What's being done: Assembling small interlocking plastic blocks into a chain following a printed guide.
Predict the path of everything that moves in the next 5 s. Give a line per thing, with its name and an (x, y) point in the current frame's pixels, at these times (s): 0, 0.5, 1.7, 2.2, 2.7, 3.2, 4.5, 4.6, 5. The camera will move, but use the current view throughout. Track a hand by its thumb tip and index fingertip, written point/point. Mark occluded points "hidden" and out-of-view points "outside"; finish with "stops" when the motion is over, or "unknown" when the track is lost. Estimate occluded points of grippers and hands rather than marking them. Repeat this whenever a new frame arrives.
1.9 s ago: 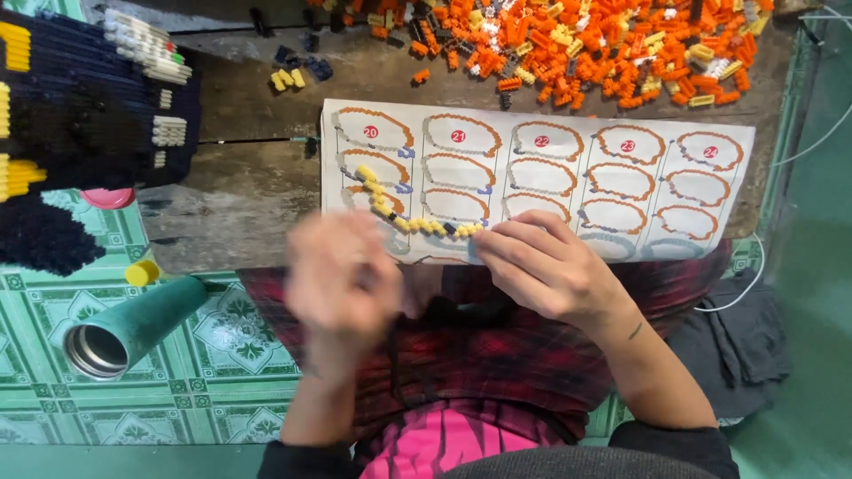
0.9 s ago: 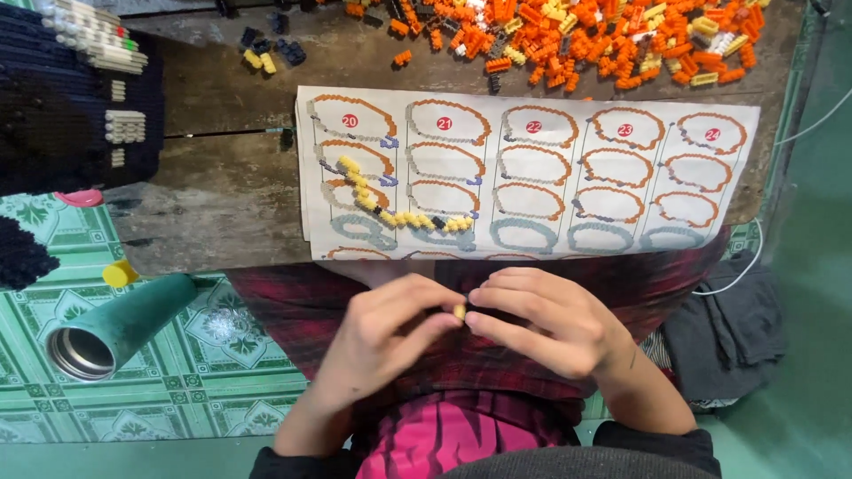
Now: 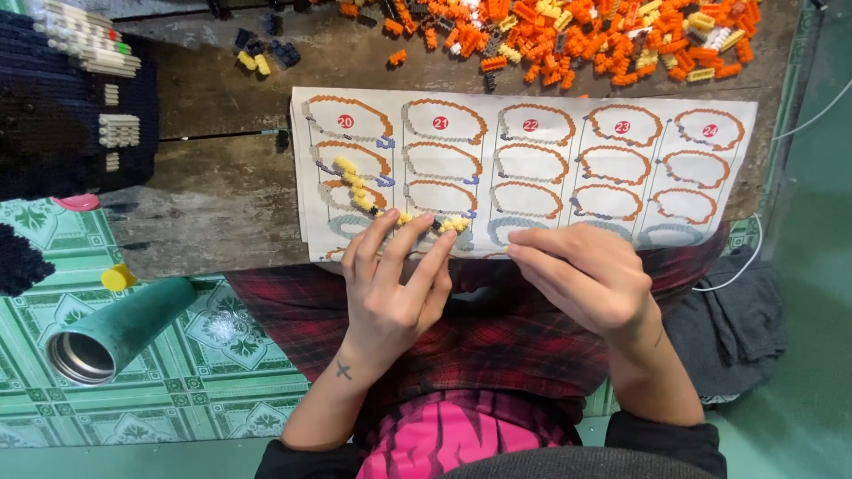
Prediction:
left hand: (446, 251)/(455, 234) (442, 253)/(452, 239) (439, 252)/(445, 237) (447, 272)/(455, 239) (448, 281)/(461, 242) (449, 280)/(463, 242) (449, 273)/(463, 241) (448, 273)/(465, 243) (438, 253)/(449, 238)
right hand: (517, 246)/(510, 252) (506, 215)/(497, 225) stops

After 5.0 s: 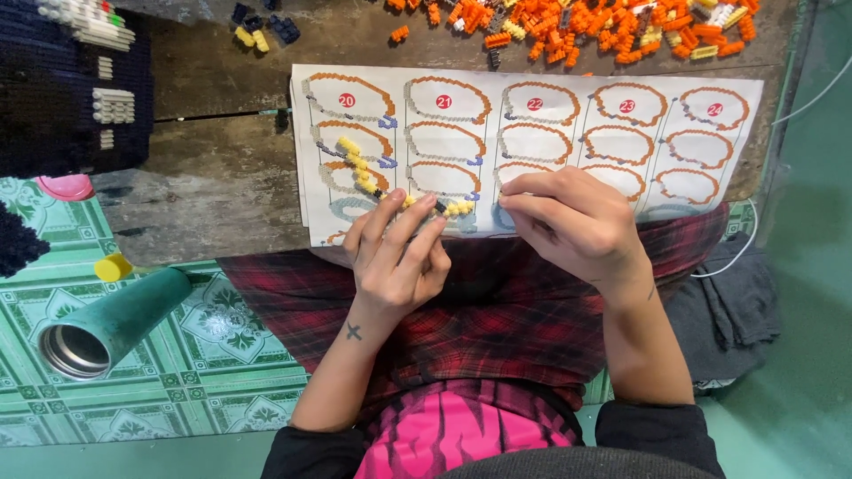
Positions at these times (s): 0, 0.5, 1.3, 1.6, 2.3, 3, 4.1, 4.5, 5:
left hand: (439, 234)/(450, 218) (439, 234)/(450, 219) (440, 237)/(454, 219) (444, 242)/(460, 217) (454, 260)/(466, 215) (455, 262)/(471, 215) (453, 248)/(466, 211) stops
right hand: (511, 193)/(502, 207) (511, 194)/(502, 208) (511, 195)/(501, 207) (511, 195)/(501, 207) (511, 193)/(501, 207) (511, 198)/(503, 202) (486, 196)/(491, 208) (480, 194)/(484, 205) (477, 193)/(478, 204)

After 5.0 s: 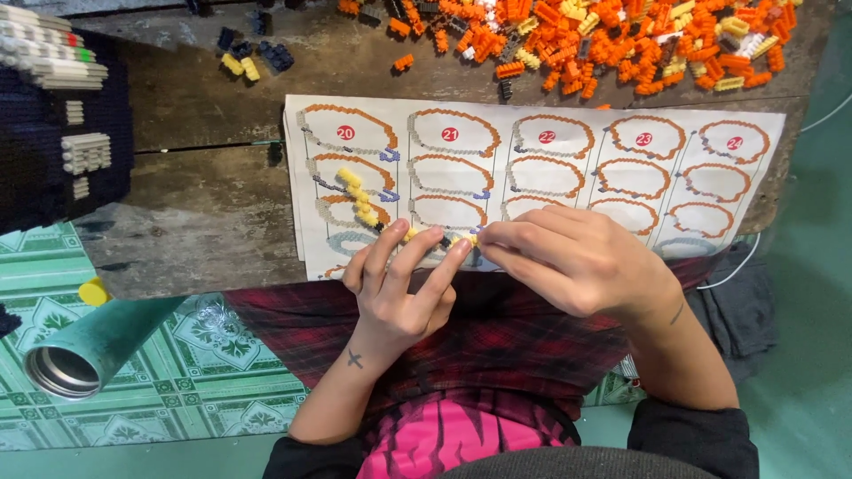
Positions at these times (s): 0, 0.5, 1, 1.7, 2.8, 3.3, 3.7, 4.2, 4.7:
left hand: (455, 291)/(471, 247) (450, 280)/(470, 247) (450, 282)/(469, 245) (439, 281)/(464, 249) (439, 275)/(467, 247) (450, 287)/(466, 245) (442, 274)/(466, 246) (437, 272)/(465, 244) (455, 289)/(465, 246)
right hand: (484, 243)/(485, 251) (486, 246)/(489, 246) (488, 277)/(483, 276) (539, 72)/(537, 78) (633, 7)/outside outside (464, 120)/outside (681, 55)/(689, 29) (673, 41)/(691, 44)

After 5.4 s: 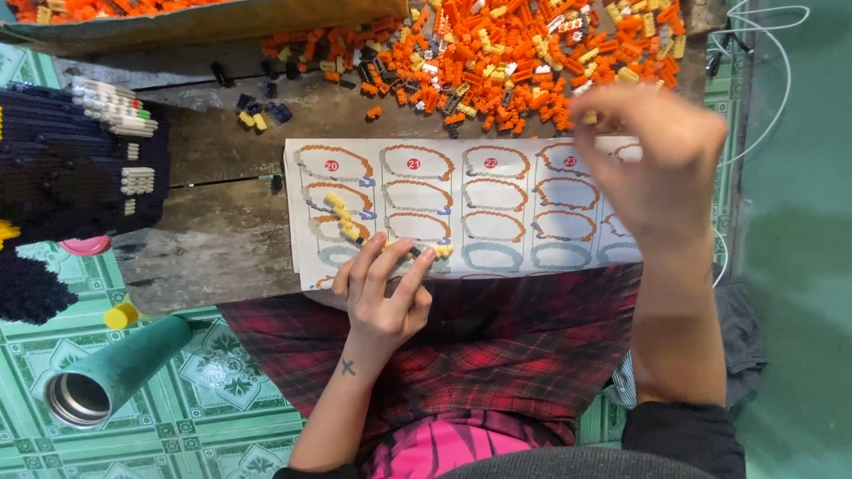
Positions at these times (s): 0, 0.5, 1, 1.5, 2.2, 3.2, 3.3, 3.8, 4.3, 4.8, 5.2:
small yellow block: (590, 117) hidden hidden hidden (454, 249) (457, 252) (457, 252) (457, 252) (457, 252) hidden hidden
small yellow block: (466, 109) (466, 109) (466, 109) (466, 109) (466, 109) (466, 109) (466, 109) (466, 108) (486, 197) (465, 246) (464, 249)
left hand: (417, 279)/(433, 253) (414, 278)/(434, 259) (417, 278)/(437, 259) (417, 279)/(440, 262) (419, 279)/(440, 261) (418, 281)/(438, 258) (418, 282)/(439, 259) (415, 281)/(437, 258) (423, 292)/(437, 259) (430, 292)/(446, 258) (431, 291)/(447, 258)
right hand: (578, 111)/(571, 113) (502, 248)/(494, 251) (486, 235)/(475, 241) (482, 239)/(472, 243) (462, 249)/(459, 260) (480, 234)/(471, 236) (496, 196)/(492, 202) (471, 102)/(485, 112) (499, 199)/(495, 201) (474, 249)/(466, 253) (477, 252)/(466, 253)

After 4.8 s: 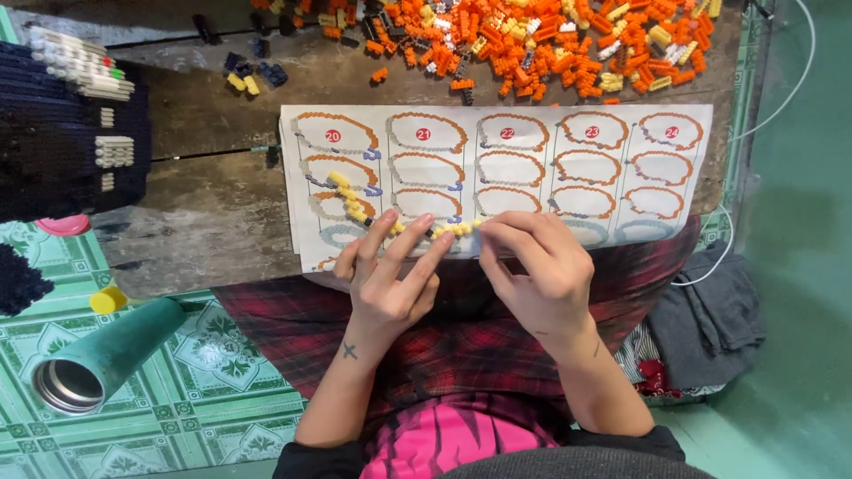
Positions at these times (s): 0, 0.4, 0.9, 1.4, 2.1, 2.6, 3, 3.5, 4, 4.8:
yellow and black block chain: (398, 228) (398, 228) (398, 228) (398, 228) (380, 217) (372, 178) (389, 178) stops
left hand: (439, 273)/(455, 237) (440, 272)/(457, 237) (441, 274)/(457, 238) (439, 272)/(457, 239) (416, 275)/(429, 260) (310, 230)/(329, 226) (265, 91)/(255, 64) (265, 88)/(261, 63) (492, 329)/(490, 327) (435, 202)/(449, 176)
right hand: (485, 227)/(478, 231) (489, 230)/(478, 231) (491, 232)/(478, 233) (489, 235)/(475, 231) (472, 178)/(456, 186) (461, 148)/(449, 153) (519, 161)/(509, 157) (550, 187)/(545, 184) (493, 323)/(485, 325) (530, 231)/(524, 236)

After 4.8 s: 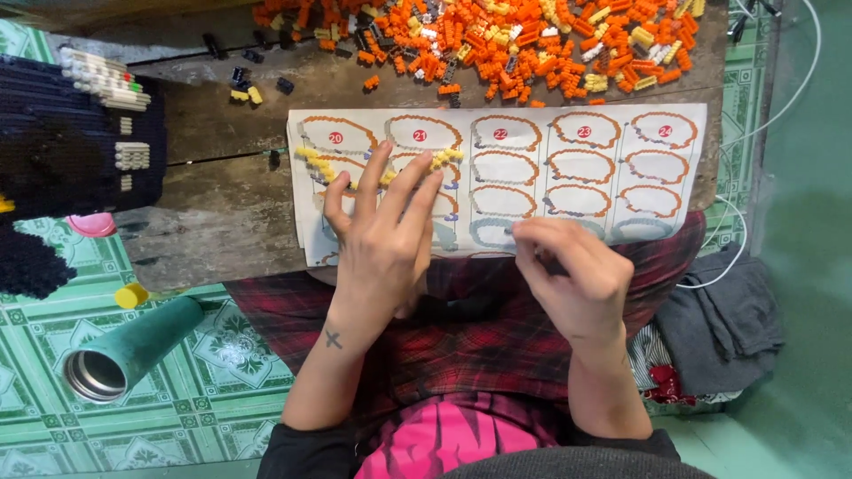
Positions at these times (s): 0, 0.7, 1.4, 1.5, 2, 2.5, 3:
small dark navy block: (510, 229) (467, 173) (455, 164) stops
left hand: (427, 202)/(440, 177) (443, 199)/(441, 155) stops
right hand: (518, 228)/(510, 233) (476, 175)/(468, 179) (469, 163)/(457, 168) (469, 164)/(458, 167) (472, 168)/(465, 165) (473, 169)/(463, 168) (474, 163)/(470, 165)

